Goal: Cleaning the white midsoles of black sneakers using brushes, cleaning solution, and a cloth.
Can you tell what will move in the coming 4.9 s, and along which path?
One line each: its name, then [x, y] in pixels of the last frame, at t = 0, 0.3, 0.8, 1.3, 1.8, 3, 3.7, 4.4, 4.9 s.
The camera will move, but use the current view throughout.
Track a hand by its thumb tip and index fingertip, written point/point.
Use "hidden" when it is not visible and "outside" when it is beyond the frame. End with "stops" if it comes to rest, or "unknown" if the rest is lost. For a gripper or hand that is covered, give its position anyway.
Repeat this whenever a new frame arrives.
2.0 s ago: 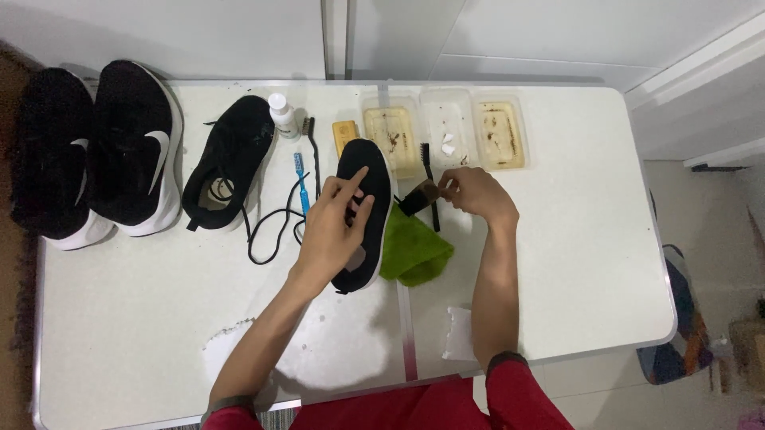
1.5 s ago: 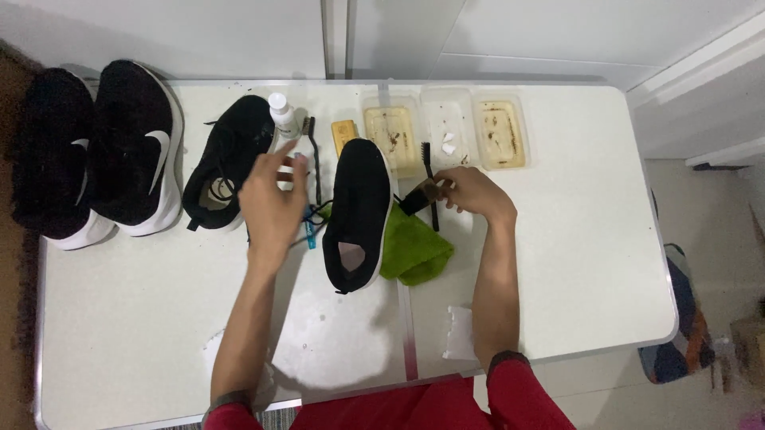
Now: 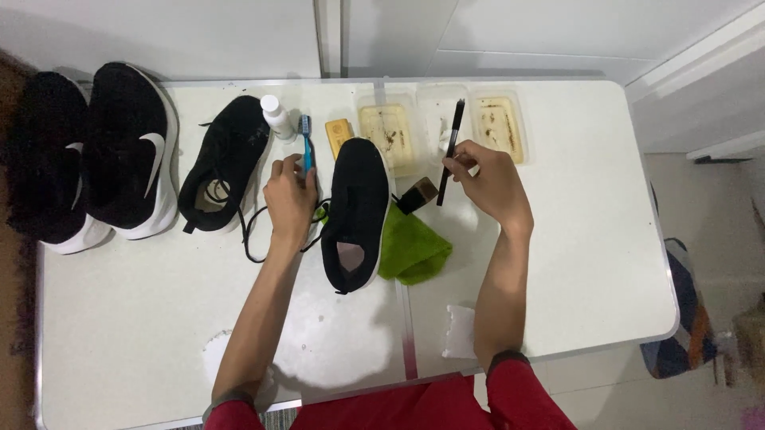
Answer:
black sneaker with white sole and round logo: [356, 215] [356, 215] [356, 215] [356, 215] [356, 215] [357, 213] [332, 215] [334, 237] [335, 237]
wooden brush with black bristles: [417, 195] [417, 195] hidden hidden hidden [428, 190] [447, 181] stops
green cloth: [412, 247] [412, 247] [412, 247] [412, 247] [412, 247] [412, 247] [400, 240] [410, 172] [385, 190]
black toothbrush: [451, 153] [460, 142] [375, 185] [309, 171] [299, 164] hidden hidden hidden hidden
left hand: [310, 172]/[300, 158] [309, 169]/[303, 155] [375, 204]/[370, 185] [309, 169]/[307, 162] [303, 174]/[298, 165] [374, 215]/[335, 153] [346, 158]/[299, 142] [367, 198]/[332, 158] [366, 168]/[331, 158]
right hand: [449, 164]/[449, 165] [450, 156]/[451, 160] [369, 210]/[372, 205] [369, 205]/[372, 200] [375, 208]/[377, 199] [424, 208]/[428, 183] [388, 223]/[395, 199] [399, 178]/[398, 161] [379, 208]/[360, 152]

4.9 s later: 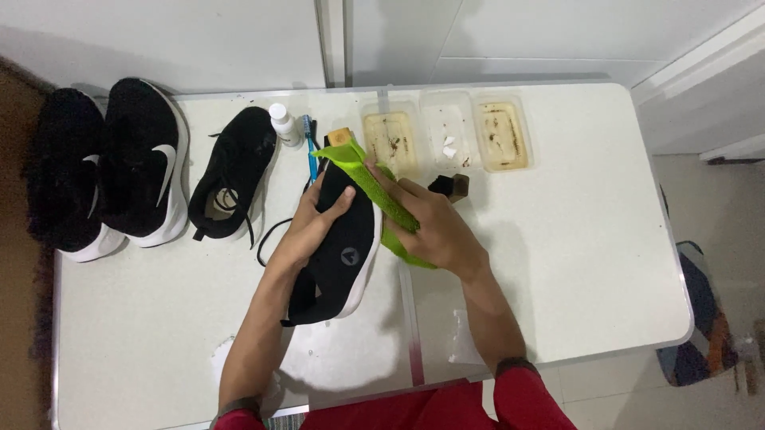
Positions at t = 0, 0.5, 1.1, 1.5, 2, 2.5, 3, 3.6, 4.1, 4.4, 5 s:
black sneaker with white sole and round logo: [338, 244] [312, 218] [322, 223] [326, 207] [338, 215] [332, 209] [330, 190] [330, 198] [334, 186] [322, 188] [329, 189]
wooden brush with black bristles: [449, 188] [449, 188] [449, 188] [447, 190] [433, 140] [392, 159] [417, 143] [396, 195] [436, 185] [394, 228] [382, 214]
green cloth: [380, 198] [376, 236] [403, 248] stops
left hand: [367, 176]/[334, 167] [291, 141]/[288, 155] [300, 178]/[299, 162] [311, 157]/[320, 156] [312, 217]/[303, 165] [317, 216]/[274, 165] [303, 167]/[308, 149] [301, 185]/[314, 195] [315, 202]/[321, 192] [309, 220]/[294, 187] [307, 207]/[293, 195]
right hand: [382, 214]/[361, 160] [393, 258]/[355, 231] [409, 227]/[402, 179] [453, 212]/[459, 176] [432, 149]/[451, 122] [403, 161]/[392, 140] [433, 137]/[447, 102] [428, 235]/[404, 150] [444, 217]/[427, 154] [389, 246]/[390, 210] [366, 232]/[376, 195]

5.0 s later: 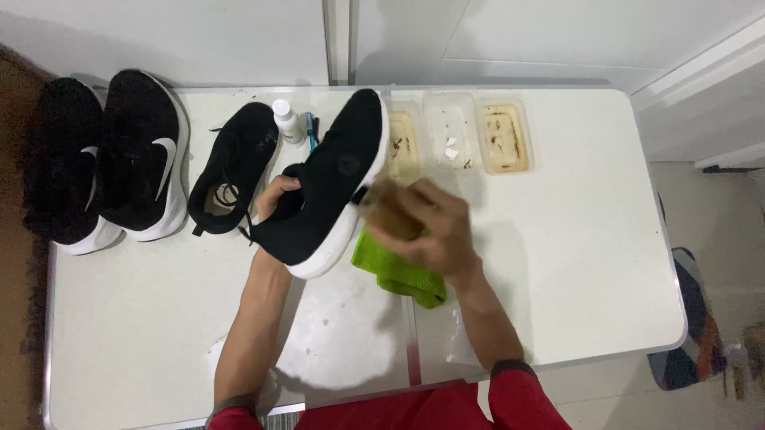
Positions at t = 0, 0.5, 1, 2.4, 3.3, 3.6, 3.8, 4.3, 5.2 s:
wooden brush with black bristles: [388, 210] [412, 184] [408, 194] [382, 222] [368, 242] [412, 171] [415, 169] [379, 220] [395, 202]
left hand: [308, 203]/[295, 191] [309, 202]/[296, 191] [315, 201]/[304, 188] [314, 199]/[309, 188] [311, 200]/[297, 194] [306, 208]/[297, 199] [308, 210]/[296, 197] [307, 213]/[287, 190] [313, 206]/[315, 202]
right hand: [371, 229]/[381, 192] [390, 197]/[410, 159] [391, 215]/[411, 167] [384, 246]/[370, 245] [372, 270]/[365, 269] [408, 185]/[406, 181] [411, 180]/[407, 176] [377, 242]/[382, 193] [384, 219]/[408, 172]

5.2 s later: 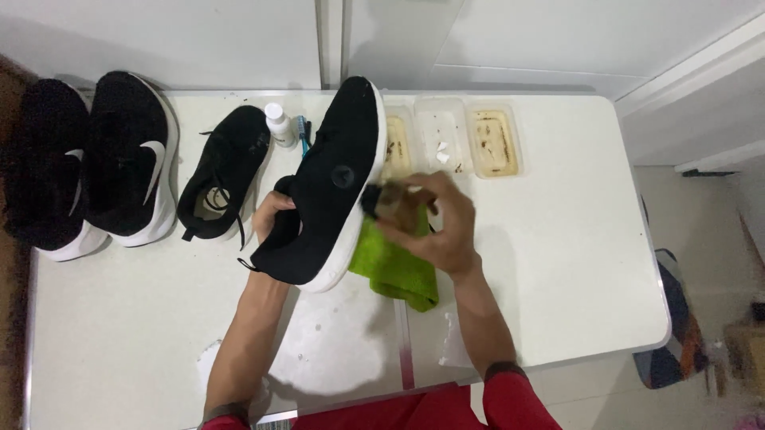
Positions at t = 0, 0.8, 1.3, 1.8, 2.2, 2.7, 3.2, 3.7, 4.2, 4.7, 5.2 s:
wooden brush with black bristles: [390, 204] [411, 178] [393, 204] [376, 241] [365, 223] [354, 244] [380, 208] [367, 201] [363, 218] [357, 222] [373, 202]
left hand: [307, 209]/[309, 205] [314, 213]/[305, 208] [305, 210]/[291, 214] [317, 223]/[297, 215] [312, 209]/[297, 203] [312, 205]/[299, 200] [322, 211]/[318, 199] [311, 204]/[302, 204] [308, 205]/[297, 201] [313, 193]/[312, 198] [317, 202]/[305, 197]
right hand: [379, 221]/[403, 175] [401, 195]/[436, 153] [391, 222]/[407, 181] [368, 263]/[369, 218] [364, 256]/[357, 258] [348, 278]/[345, 283] [369, 258]/[366, 243] [352, 245]/[346, 227] [355, 270]/[350, 250] [346, 271]/[339, 257] [364, 250]/[365, 227]

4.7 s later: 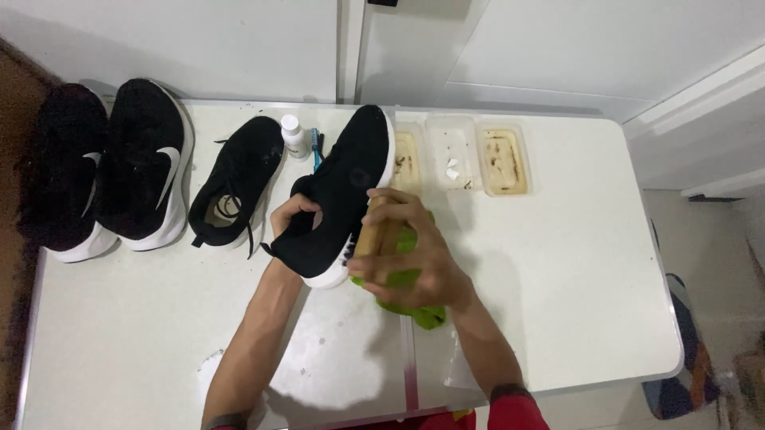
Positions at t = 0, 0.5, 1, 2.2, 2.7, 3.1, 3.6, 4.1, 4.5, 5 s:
black sneaker with white sole and round logo: [339, 197] [335, 192] [327, 187] [340, 191] [336, 192] [343, 194] [346, 199] [330, 191] stops
wooden brush with black bristles: [371, 235] [387, 215] [387, 206] [382, 222] [377, 222] [406, 182] [418, 170] [383, 214] [374, 224] [380, 209]
left hand: [325, 205]/[324, 210] [328, 214]/[316, 208] [314, 194]/[314, 196] [320, 202]/[320, 205] [316, 213]/[315, 206] [320, 207]/[325, 194] [326, 218]/[320, 218] [311, 206]/[306, 218] [317, 205]/[306, 210] [311, 204]/[304, 217]
right hand: [358, 285]/[351, 270] [376, 264]/[378, 240] [371, 253]/[372, 228] [390, 262]/[372, 232] [371, 269]/[366, 250] [392, 213]/[399, 181] [406, 197]/[408, 174] [400, 255]/[374, 235] [364, 276]/[363, 249] [366, 253]/[366, 225]

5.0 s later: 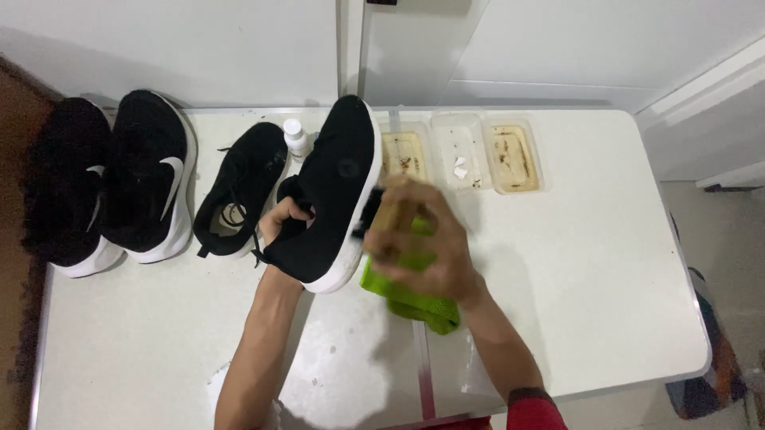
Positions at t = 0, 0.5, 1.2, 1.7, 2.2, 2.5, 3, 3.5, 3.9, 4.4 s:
black sneaker with white sole and round logo: [330, 196] [342, 202] [341, 198] [348, 208] [327, 196] [338, 200] [324, 198] [327, 193] [329, 192] [333, 195]
wooden brush with black bristles: [385, 220] [414, 186] [401, 201] [428, 177] [385, 222] [395, 208] [398, 209] [399, 209] [381, 270] [385, 259]
left hand: [314, 215]/[307, 229] [324, 224]/[315, 230] [327, 208]/[324, 221] [325, 221]/[316, 224] [318, 228]/[307, 211] [311, 208]/[313, 211] [316, 221]/[303, 223] [324, 218]/[307, 224] [316, 217]/[305, 224] [318, 205]/[312, 224]
right hand: [371, 267]/[370, 238] [397, 217]/[404, 198] [377, 236]/[381, 217] [409, 206]/[427, 176] [377, 267]/[383, 235] [376, 247]/[381, 216] [404, 206]/[401, 184] [382, 228]/[400, 193] [364, 297]/[383, 260] [378, 280]/[383, 242]

